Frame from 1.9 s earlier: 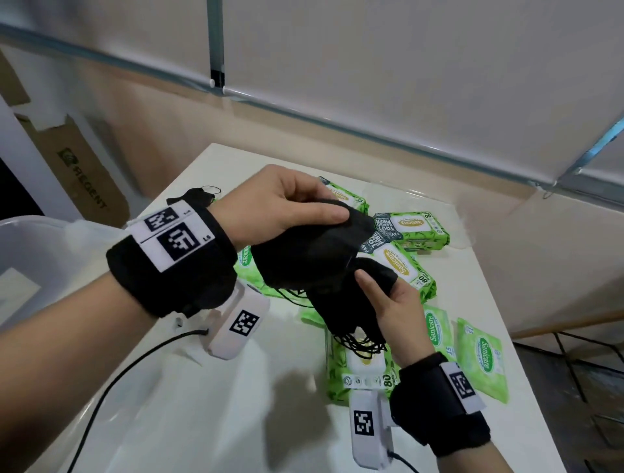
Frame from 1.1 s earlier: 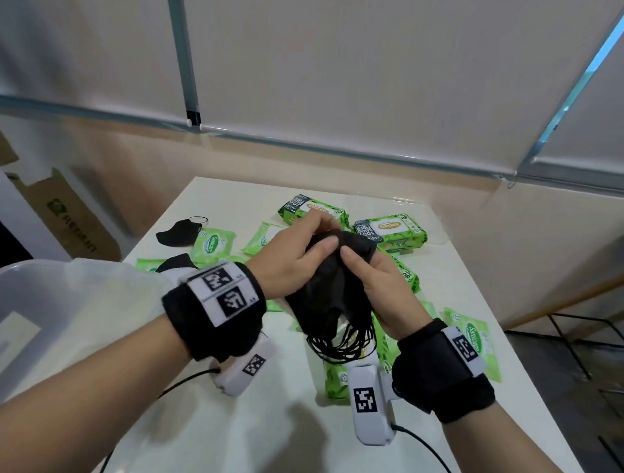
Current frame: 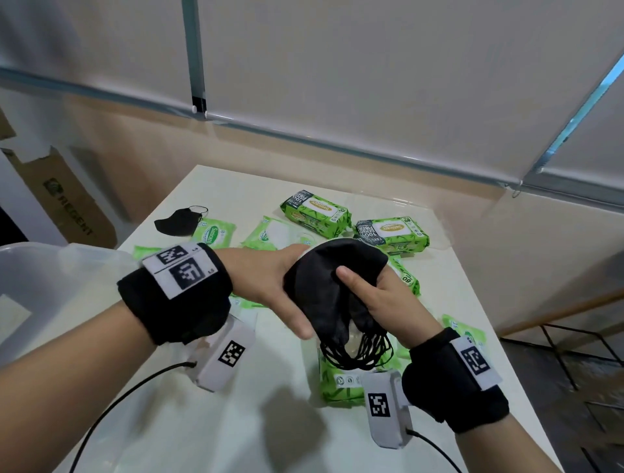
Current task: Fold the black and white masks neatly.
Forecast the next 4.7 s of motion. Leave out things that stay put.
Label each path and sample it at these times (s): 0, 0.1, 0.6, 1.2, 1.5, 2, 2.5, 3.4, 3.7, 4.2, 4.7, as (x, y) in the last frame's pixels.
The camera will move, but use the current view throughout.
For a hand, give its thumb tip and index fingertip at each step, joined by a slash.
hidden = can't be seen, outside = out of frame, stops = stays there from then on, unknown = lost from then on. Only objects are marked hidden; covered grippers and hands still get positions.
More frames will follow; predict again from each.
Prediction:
stack of black and white masks: (333, 293) (328, 297) (290, 289) (285, 306) (295, 333) (318, 318) (304, 322) (314, 306) (316, 314) (319, 306) (313, 321)
left hand: (307, 330)/(332, 271) (328, 300)/(324, 280) (297, 285)/(302, 275) (294, 303)/(294, 282) (301, 334)/(309, 285) (287, 339)/(303, 264) (308, 305)/(305, 289) (280, 354)/(309, 267) (285, 351)/(309, 261) (288, 343)/(308, 251) (274, 361)/(307, 257)
right hand: (338, 267)/(330, 254) (325, 274)/(314, 262) (323, 311)/(317, 301) (337, 294)/(329, 273) (288, 325)/(285, 304) (310, 292)/(307, 280) (300, 285)/(292, 284) (323, 278)/(310, 285) (312, 287)/(307, 281) (322, 275)/(311, 271) (309, 287)/(304, 283)

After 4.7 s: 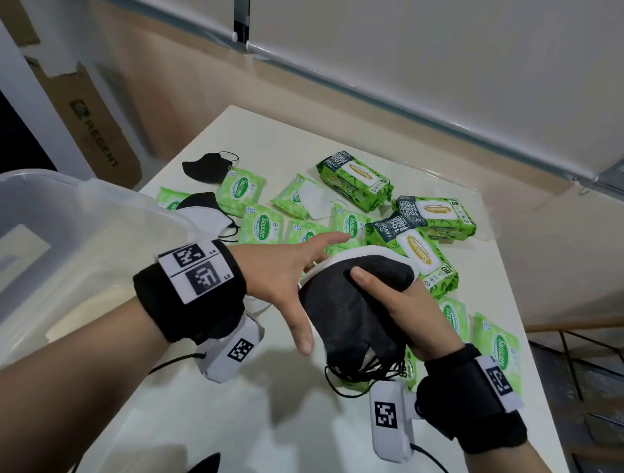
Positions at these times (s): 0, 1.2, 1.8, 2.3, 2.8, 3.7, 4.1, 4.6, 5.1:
stack of black and white masks: (354, 310) (330, 282) (327, 251) (324, 263) (369, 275) (387, 225) (383, 222) (380, 224) (376, 225)
black face mask: (200, 201) (200, 201) (200, 201) (200, 201) (200, 201) (200, 201) (215, 204) (231, 207) (244, 210)
left hand: (310, 351)/(355, 235) (334, 266)/(329, 259) (328, 268)/(327, 239) (332, 284)/(327, 254) (332, 329)/(354, 218) unknown
right hand: (357, 274)/(347, 265) (339, 312)/(332, 285) (372, 290)/(358, 276) (342, 314)/(376, 235) (377, 250)/(368, 244) (385, 211)/(373, 208) (380, 209)/(368, 205) (378, 212)/(366, 209) (371, 214)/(362, 208)

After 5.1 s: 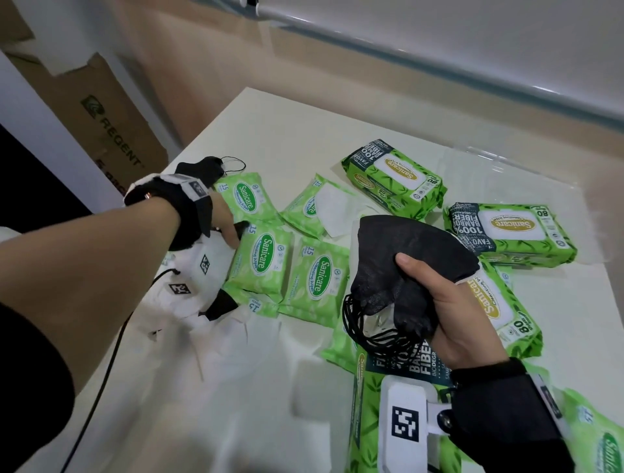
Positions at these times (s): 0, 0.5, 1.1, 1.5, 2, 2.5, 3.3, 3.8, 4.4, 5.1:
stack of black and white masks: (407, 276) (406, 310) (423, 318) (417, 291) (404, 282) (399, 288) (402, 280) (401, 267) (396, 266) (358, 405)
black face mask: (241, 229) (233, 305) (235, 294) (202, 246) (234, 203) (203, 258) (226, 178) (228, 183) (227, 157) (317, 370)
black face mask: (201, 171) (201, 171) (201, 171) (201, 171) (201, 171) (201, 171) (218, 165) (228, 161) (230, 127) hidden
white face mask: (222, 341) (222, 341) (222, 341) (227, 265) (263, 224) (265, 258) stops
left hand: (235, 250)/(222, 238) (229, 300)/(242, 284) (218, 307)/(224, 283) (203, 245)/(210, 235) (245, 204)/(248, 192) (193, 261)/(198, 252) (232, 174)/(221, 169) (226, 172)/(214, 178) (242, 140)/(215, 142) (355, 346)/(362, 340)
right hand: (398, 261)/(388, 245) (402, 293)/(389, 271) (417, 304)/(401, 279) (412, 273)/(396, 253) (398, 266)/(385, 250) (393, 270)/(382, 254) (395, 265)/(384, 248) (396, 254)/(380, 246) (391, 253)/(381, 241) (377, 366)/(368, 337)

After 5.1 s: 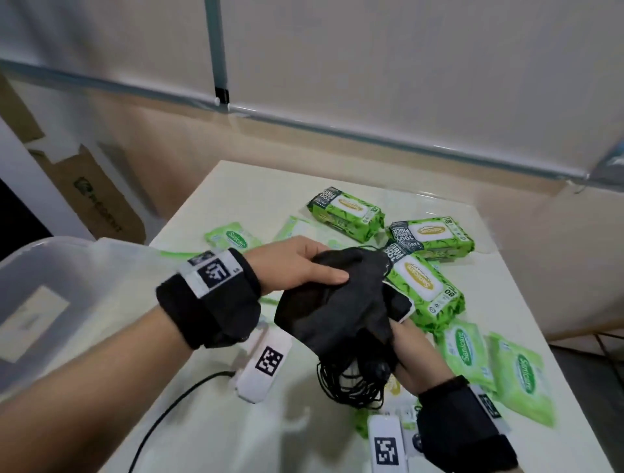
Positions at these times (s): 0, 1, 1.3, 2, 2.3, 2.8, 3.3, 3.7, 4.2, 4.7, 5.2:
stack of black and white masks: (353, 327) (359, 345) (356, 343) (346, 352) (346, 339) (340, 331) (357, 336) (368, 330) (362, 341) (364, 337) (370, 338)
black face mask: (327, 302) (321, 327) (321, 334) (326, 346) (329, 328) (328, 310) (293, 245) (280, 299) (344, 274) (337, 309) (351, 322)
left hand: (345, 280)/(348, 282) (329, 295)/(309, 288) (353, 303)/(343, 302) (339, 296)/(326, 295) (330, 281)/(336, 284) (332, 272)/(336, 280) (286, 194)/(290, 201) (316, 279)/(319, 272) (356, 278)/(354, 265) (379, 360)/(381, 349) (357, 370)/(363, 350)
right hand: (359, 308)/(351, 295) (366, 333)/(355, 314) (368, 332)/(361, 313) (353, 331)/(339, 311) (370, 307)/(346, 300) (368, 307)/(336, 307) (361, 328)/(358, 308) (379, 313)/(370, 300) (380, 324)/(365, 313) (371, 319)/(369, 321) (378, 315)/(355, 312)

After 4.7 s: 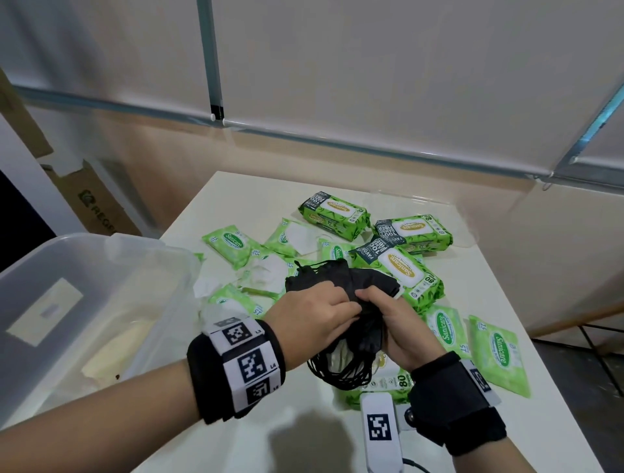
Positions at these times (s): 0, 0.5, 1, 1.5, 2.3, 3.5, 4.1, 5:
stack of black and white masks: (346, 304) (351, 306) (350, 305) (358, 314) (348, 315) (325, 311) (321, 323) (325, 326)
black face mask: (322, 279) (334, 291) (335, 288) (318, 256) hidden hidden hidden hidden
left hand: (357, 318)/(360, 311) (340, 327)/(345, 316) (343, 315)/(345, 310) (311, 246)/(318, 245) (351, 263)/(343, 263) (334, 297)/(330, 267) (333, 311)/(337, 276) (328, 298)/(324, 286)
right hand: (353, 291)/(350, 292) (359, 288)/(339, 287) (364, 283)/(344, 285) (371, 282)/(355, 285) (371, 257)/(339, 276) (361, 272)/(328, 274) (349, 276)/(347, 289) (341, 285)/(332, 299)

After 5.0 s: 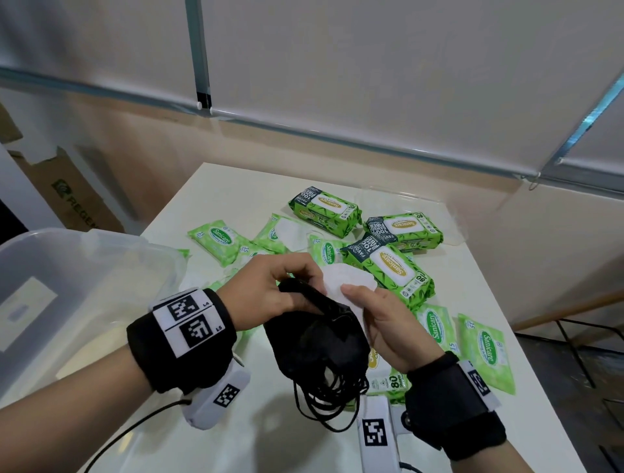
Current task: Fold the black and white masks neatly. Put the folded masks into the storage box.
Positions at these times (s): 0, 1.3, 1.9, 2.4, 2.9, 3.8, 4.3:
stack of black and white masks: (320, 332) (332, 315) (326, 311) (333, 308) (315, 283) (293, 257) hidden
left hand: (325, 303)/(320, 290) (336, 275)/(337, 276) (336, 309)/(339, 273) (302, 336)/(318, 248) (311, 290)/(311, 263) (287, 279)/(286, 242) unknown
right hand: (336, 288)/(327, 301) (343, 277)/(329, 284) (336, 294)/(352, 252) (327, 274)/(325, 272) (319, 300)/(315, 270) (331, 296)/(319, 278) unknown

